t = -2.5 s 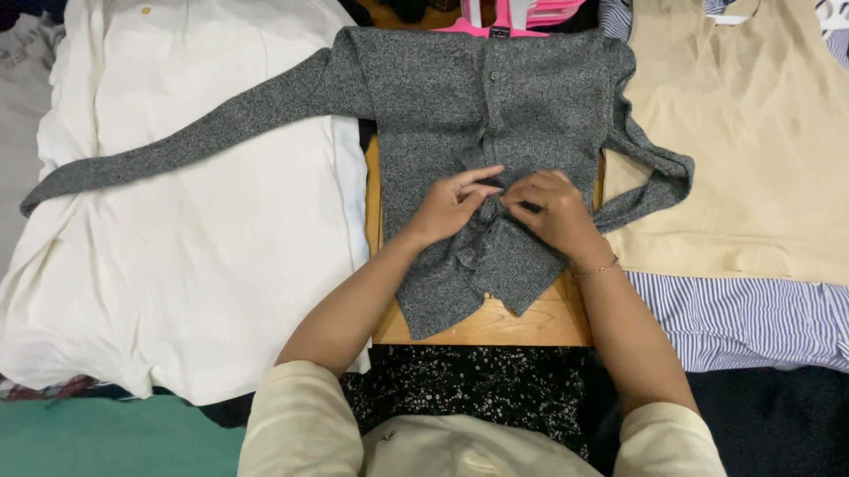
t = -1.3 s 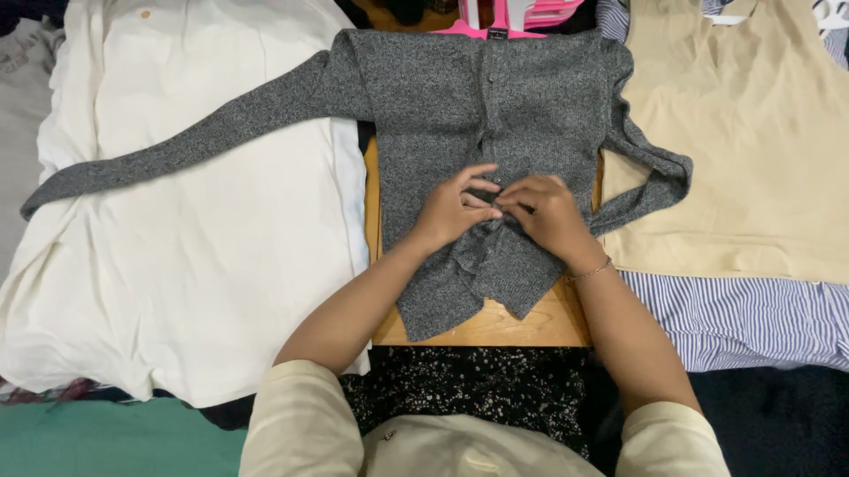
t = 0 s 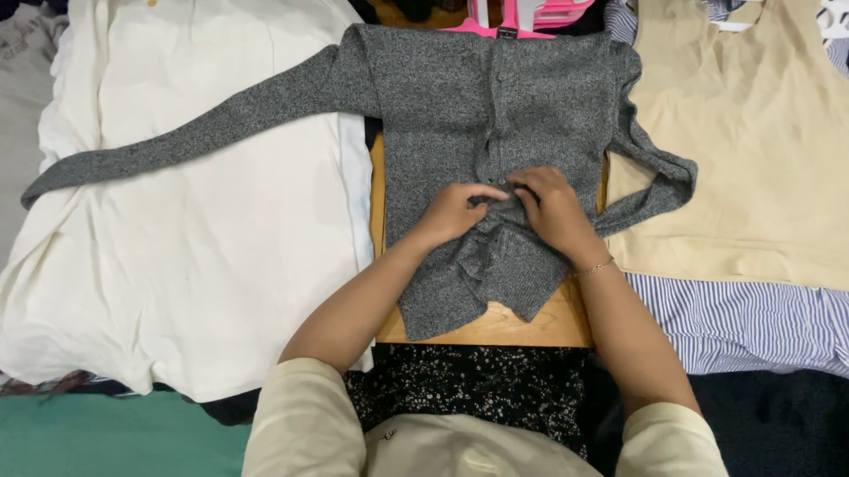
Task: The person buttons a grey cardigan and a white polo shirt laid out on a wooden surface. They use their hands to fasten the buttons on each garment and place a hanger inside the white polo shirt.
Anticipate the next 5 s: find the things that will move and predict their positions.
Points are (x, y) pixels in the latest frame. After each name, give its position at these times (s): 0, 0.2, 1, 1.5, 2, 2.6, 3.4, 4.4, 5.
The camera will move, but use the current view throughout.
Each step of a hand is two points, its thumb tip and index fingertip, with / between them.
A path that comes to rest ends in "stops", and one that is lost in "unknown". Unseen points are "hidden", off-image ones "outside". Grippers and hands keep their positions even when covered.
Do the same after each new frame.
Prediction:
left hand: (482, 205)/(505, 196) (482, 213)/(506, 206) (490, 215)/(507, 201) (489, 219)/(500, 183) (485, 203)/(490, 189) (483, 177)/(484, 162) (481, 183)/(487, 160) (488, 186)/(497, 156) (489, 179)/(488, 156)
right hand: (515, 190)/(507, 183) (519, 190)/(521, 167) (509, 201)/(510, 185) (517, 194)/(520, 191) (530, 181)/(528, 176) (494, 184)/(497, 177) (499, 182)/(502, 175) (492, 181)/(502, 171) (503, 177)/(515, 171)

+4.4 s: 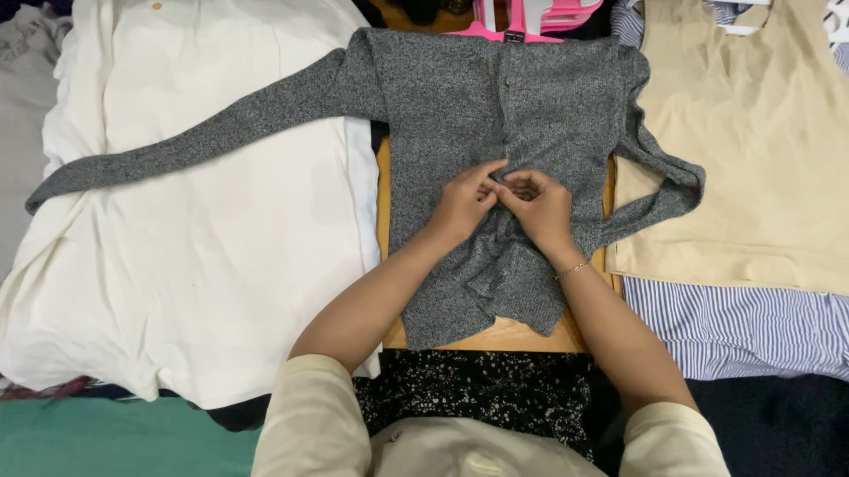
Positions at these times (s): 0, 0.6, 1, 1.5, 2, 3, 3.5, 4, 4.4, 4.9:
grey knit cardigan: (504, 152) (503, 152) (507, 160) (500, 166) stops
left hand: (495, 191)/(504, 160) (496, 183)/(494, 161) (514, 155)/(492, 142) (491, 143)/(490, 135) (490, 137)/(488, 129) (503, 147)/(503, 137) (506, 144)/(503, 137) (499, 91)/(487, 77) (495, 99)/(492, 92) (486, 95)/(478, 71)
right hand: (498, 186)/(509, 176) (510, 181)/(521, 176) (527, 135)/(525, 128) (504, 147)/(509, 141) (514, 144)/(519, 141) (504, 141)/(512, 136) (517, 139)/(519, 137) (517, 88)/(522, 78) (505, 92)/(509, 88) (506, 93)/(510, 89)

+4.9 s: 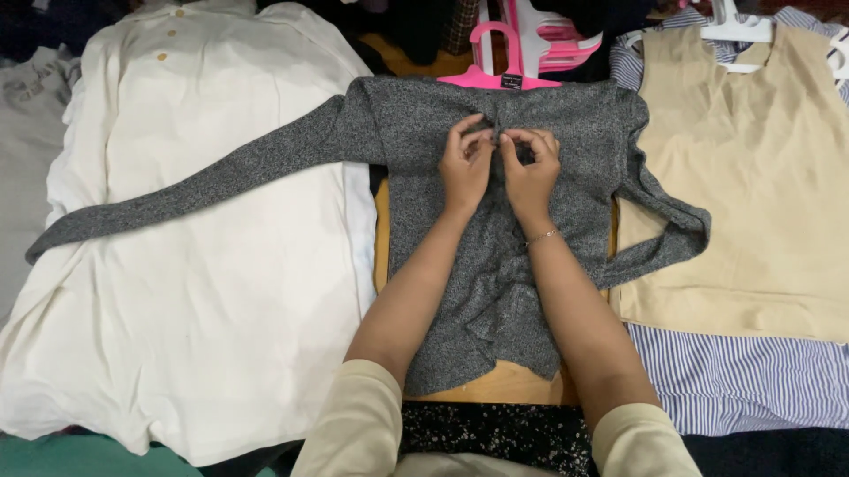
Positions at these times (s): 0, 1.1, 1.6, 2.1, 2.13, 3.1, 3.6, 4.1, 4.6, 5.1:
grey knit cardigan: (497, 208) (501, 208) (501, 206) (502, 210) (503, 212) (488, 232) (488, 222) stops
pink plastic hanger: (497, 80) (497, 80) (497, 80) (498, 83) (498, 85) (495, 97) stops
left hand: (484, 138)/(475, 115) (403, 108)/(399, 102) (394, 113)/(377, 115) (382, 96)/(379, 111) (382, 98)/(377, 111) (505, 286)/(469, 276) (479, 259)/(474, 249) (478, 255)/(483, 252) (485, 268)/(484, 258) (485, 266)/(482, 262)
right hand: (504, 137)/(507, 134) (629, 126)/(639, 116) (614, 120)/(617, 125) (651, 151)/(649, 129) (657, 157)/(653, 133) (512, 256)/(503, 251) (488, 267)/(490, 257) (491, 265)/(492, 253) (487, 267)/(491, 253) (493, 261)/(502, 249)

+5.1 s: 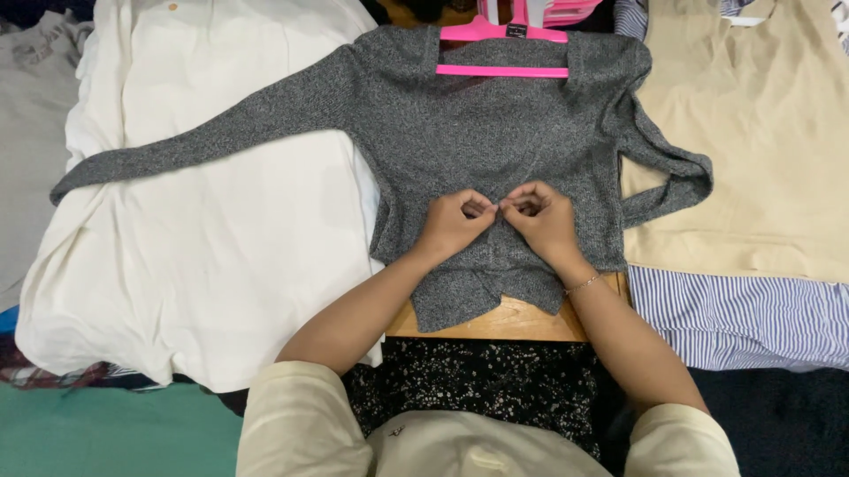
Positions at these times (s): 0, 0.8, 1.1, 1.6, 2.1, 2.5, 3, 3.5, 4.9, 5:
grey knit cardigan: (497, 167) (506, 168) (506, 171) (499, 181) (498, 192) (646, 179) (780, 194) (823, 99) (768, 115) (770, 113)
pink plastic hanger: (503, 44) (503, 44) (503, 44) (513, 46) (522, 64) (673, 14) (827, 37) outside outside outside
left hand: (493, 213)/(489, 209) (474, 156)/(477, 130) (425, 91)/(431, 25) (412, 96)/(396, 37) (414, 116)/(392, 61) (514, 90)/(502, 22) (653, 97)/(647, 31) (710, 5)/outside (703, 19)/outside (703, 18)/outside
right hand: (500, 208)/(508, 196) (562, 147)/(574, 135) (623, 118)/(645, 90) (595, 221)/(628, 198) (587, 236)/(586, 201) (785, 246)/(804, 185) outside outside outside outside

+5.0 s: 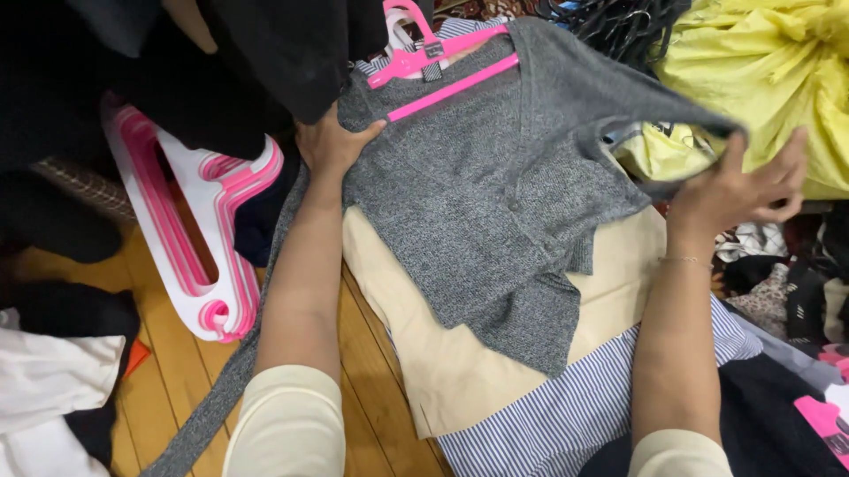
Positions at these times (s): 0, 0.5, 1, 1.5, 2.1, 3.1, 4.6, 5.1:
grey knit cardigan: (486, 191) (491, 188) (490, 189) (487, 204) (485, 235) (539, 314) (534, 301) (529, 285)
pink plastic hanger: (440, 66) (443, 68) (442, 67) (439, 95) stops
left hand: (383, 122)/(336, 92) (383, 122)/(331, 86) (382, 123)/(327, 90) (541, 408)/(562, 337) (492, 374)/(509, 365) outside outside/(578, 463) (477, 294)/(484, 278)
right hand: (743, 165)/(730, 135) (708, 181)/(746, 167) (666, 177)/(654, 201) (642, 218)/(654, 214) (716, 184)/(719, 176) (734, 334)/(773, 321) (715, 382)/(726, 381) (638, 248)/(646, 232)

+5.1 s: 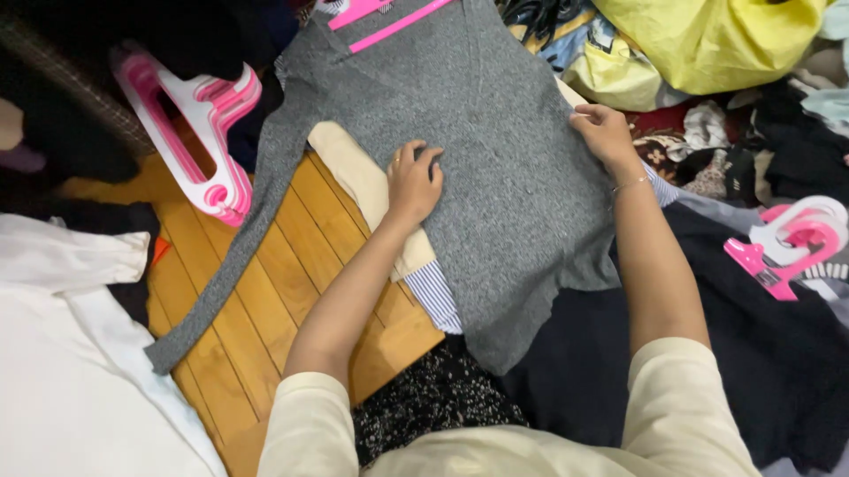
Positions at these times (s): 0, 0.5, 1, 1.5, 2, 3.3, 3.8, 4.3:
grey knit cardigan: (484, 166) (486, 152) (484, 147) (472, 147) (471, 142) (474, 158) (471, 146) (471, 135)
left hand: (434, 166)/(439, 153) (435, 166)/(438, 147) (432, 162)/(440, 147) (273, 225)/(264, 200) (240, 269)/(235, 264) (403, 124)/(411, 109) (348, 63)/(323, 36) (350, 71)/(312, 28)
right hand: (570, 117)/(577, 105) (551, 96)/(540, 78) (544, 109)/(548, 88) (402, 166)/(401, 143) (398, 174)/(395, 150) (484, 102)/(484, 96) (449, 102)/(454, 105) (436, 96)/(451, 101)

